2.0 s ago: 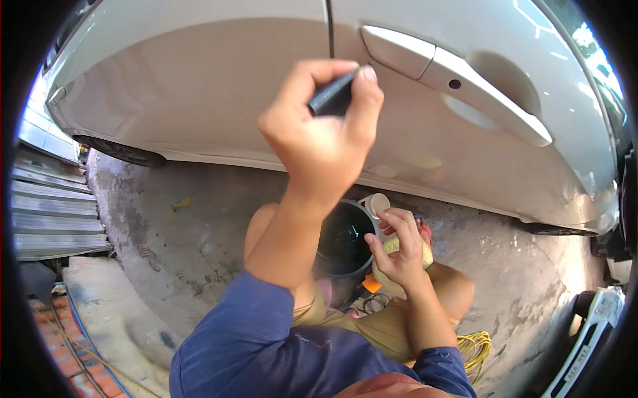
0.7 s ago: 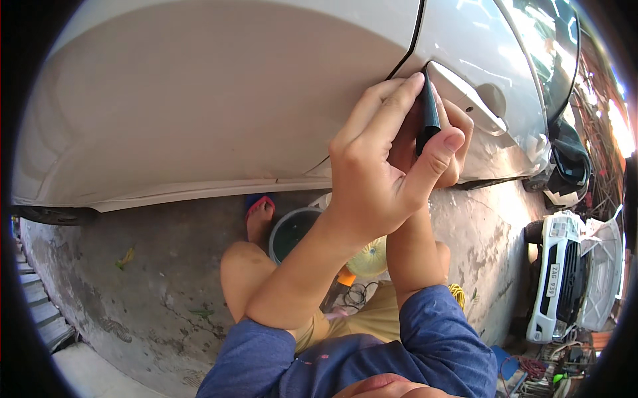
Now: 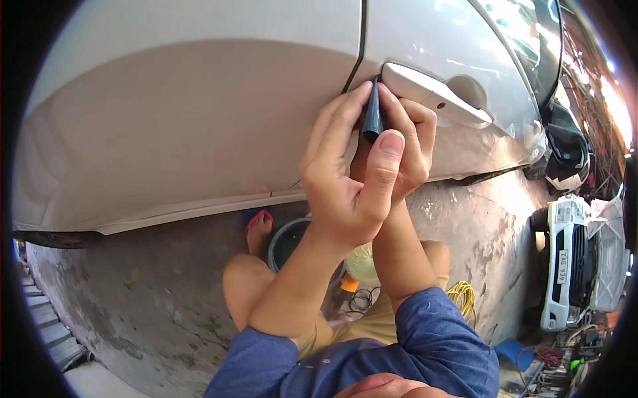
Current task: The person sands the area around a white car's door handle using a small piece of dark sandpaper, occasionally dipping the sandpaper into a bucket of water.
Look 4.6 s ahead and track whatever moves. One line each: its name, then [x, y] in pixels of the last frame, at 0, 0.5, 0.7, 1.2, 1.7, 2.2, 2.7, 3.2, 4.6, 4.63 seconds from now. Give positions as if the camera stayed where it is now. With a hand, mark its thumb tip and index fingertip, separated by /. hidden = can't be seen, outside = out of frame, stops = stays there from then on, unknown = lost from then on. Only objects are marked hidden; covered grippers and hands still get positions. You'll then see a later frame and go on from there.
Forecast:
small dark sandpaper piece: [373, 113] [376, 180] [368, 191] [363, 196] [373, 170] [372, 114] [356, 102] [399, 137] [373, 207] [374, 207]
left hand: [392, 138]/[372, 94] [367, 140]/[364, 128] [358, 152]/[356, 153] [352, 172]/[351, 174] [349, 118]/[364, 124] [380, 123]/[368, 92] [380, 119]/[367, 88] [367, 130]/[364, 107] [361, 206]/[356, 194] [362, 208]/[357, 195]
right hand: [368, 121]/[388, 94] [366, 169]/[380, 139] [389, 177]/[397, 158] [375, 188]/[389, 162] [364, 166]/[379, 139] [362, 141]/[385, 100] [341, 128]/[371, 91] [372, 157]/[395, 126] [371, 203]/[377, 191] [374, 201]/[381, 189]

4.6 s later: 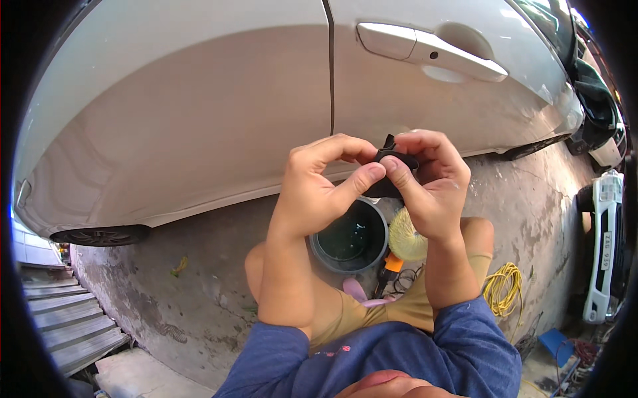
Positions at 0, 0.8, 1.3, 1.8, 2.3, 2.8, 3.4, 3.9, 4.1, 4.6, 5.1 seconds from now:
small dark sandpaper piece: [390, 167] [367, 171] [330, 102] [316, 77] [320, 76] [309, 69] [320, 83] [407, 78] [404, 69] [405, 65] [398, 60]
left hand: [377, 169]/[372, 158] [348, 132]/[348, 142] [355, 83]/[349, 71] [344, 53]/[333, 59] [347, 47]/[333, 55] [346, 38]/[328, 48] [344, 57]/[335, 63] [365, 83]/[359, 67] [358, 78]/[358, 65] [365, 75]/[374, 65] [362, 73]/[368, 63]
right hand: [388, 161]/[396, 149] [375, 189]/[363, 147] [353, 142]/[364, 88] [355, 77]/[350, 77] [361, 73]/[355, 76] [361, 67]/[352, 72] [360, 82]/[356, 83] [394, 76]/[404, 71] [391, 68]/[399, 61] [390, 49]/[400, 54] [373, 46]/[386, 52]

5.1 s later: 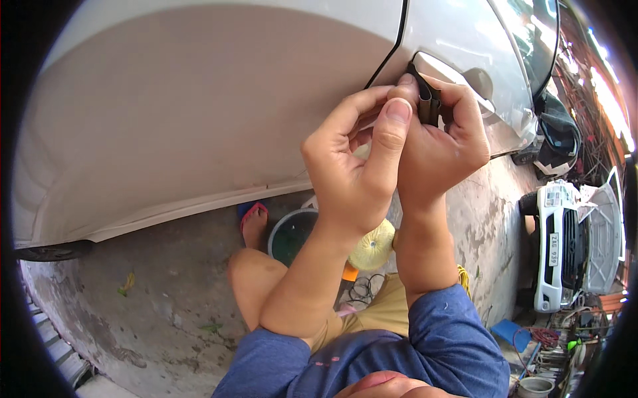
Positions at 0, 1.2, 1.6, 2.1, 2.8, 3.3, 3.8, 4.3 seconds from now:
left hand: [403, 107]/[398, 93] [398, 107]/[398, 102] [394, 108]/[396, 106] [392, 106]/[394, 110] [382, 98]/[391, 108] [378, 98]/[388, 109] [377, 101]/[387, 107] [388, 104]/[396, 125]
right hand: [404, 74]/[416, 85] [407, 69]/[424, 84] [406, 71]/[423, 88] [408, 75]/[422, 91] [405, 73]/[420, 88] [412, 70]/[425, 81] [401, 83]/[418, 82] [405, 87]/[417, 99]

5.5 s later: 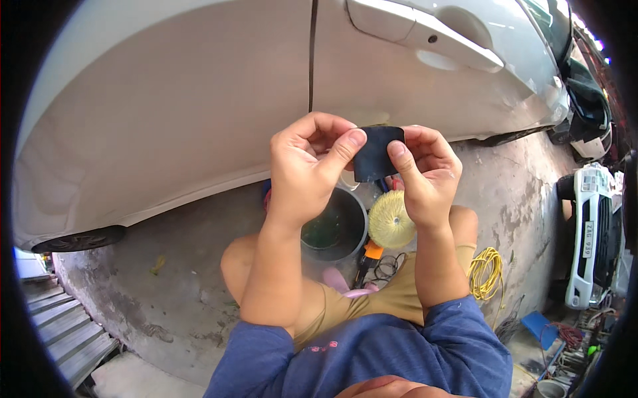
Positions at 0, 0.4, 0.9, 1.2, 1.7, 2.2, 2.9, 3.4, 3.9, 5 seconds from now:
small dark sandpaper piece: [377, 152] [376, 154] [379, 170] [385, 170] [389, 168] [391, 179] [380, 137] [403, 71] [405, 73] [389, 69]
left hand: [363, 135]/[356, 131] [365, 165]/[356, 134] [366, 160]/[361, 148] [375, 168]/[371, 151] [375, 177]/[372, 154] [380, 177]/[377, 167] [346, 129]/[355, 125] [336, 103]/[345, 108] [329, 108]/[342, 112] [334, 104]/[344, 114]
right hand: [396, 145]/[397, 137] [388, 183]/[397, 175] [393, 177]/[403, 161] [392, 176]/[400, 152] [398, 168]/[399, 155] [391, 181]/[396, 173] [394, 146]/[388, 117] [402, 70]/[401, 45] [399, 69]/[403, 47] [391, 69]/[390, 45]

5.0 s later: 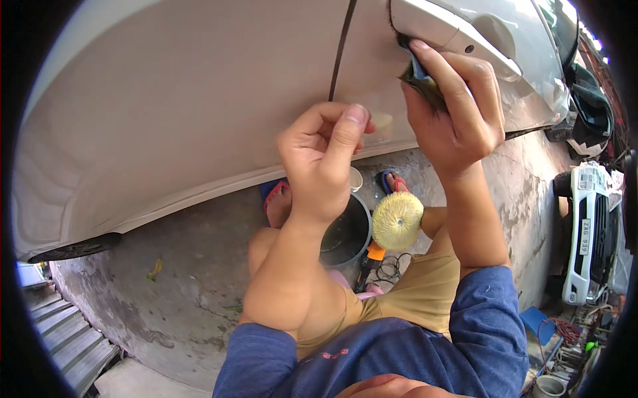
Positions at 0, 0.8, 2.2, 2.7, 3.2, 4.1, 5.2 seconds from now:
small dark sandpaper piece: [419, 76] [415, 72] [430, 71] [427, 74] [407, 147] [430, 159] [439, 97]
left hand: [360, 111]/[369, 121] [354, 111]/[366, 122] [356, 109]/[365, 118] [360, 112]/[367, 115] [379, 123]/[381, 119] [399, 132]/[394, 127] [374, 115]/[373, 95]
right hand: [419, 74]/[425, 50] [420, 72]/[421, 44] [415, 67]/[416, 42] [418, 70]/[419, 43] [405, 158]/[395, 127] [400, 145]/[419, 137] [431, 76]/[445, 68]

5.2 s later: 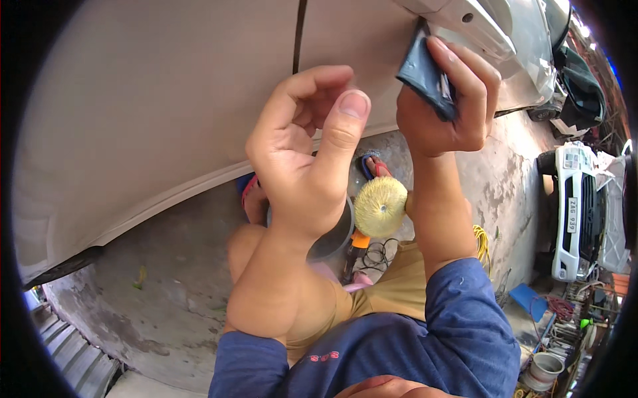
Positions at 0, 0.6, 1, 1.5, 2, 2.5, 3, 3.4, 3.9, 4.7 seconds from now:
small dark sandpaper piece: [426, 73] [429, 72] [400, 71] [430, 71] [423, 72] [416, 59] [443, 64] [436, 65] [434, 66] [308, 215]
left hand: [347, 97]/[345, 73] [336, 93]/[336, 73] [330, 91]/[331, 73] [318, 91]/[325, 72] [306, 90]/[314, 75] [301, 88]/[310, 75] [304, 84]/[313, 70] [308, 87]/[314, 73] [308, 88]/[313, 72] [147, 166]/[168, 139]
right hand: [415, 49]/[432, 39] [419, 52]/[434, 36] [402, 54]/[413, 27] [423, 55]/[429, 30] [426, 55]/[429, 30] [419, 44]/[426, 30] [418, 38]/[437, 29] [411, 38]/[439, 30] [409, 36]/[432, 31] [305, 223]/[311, 215]

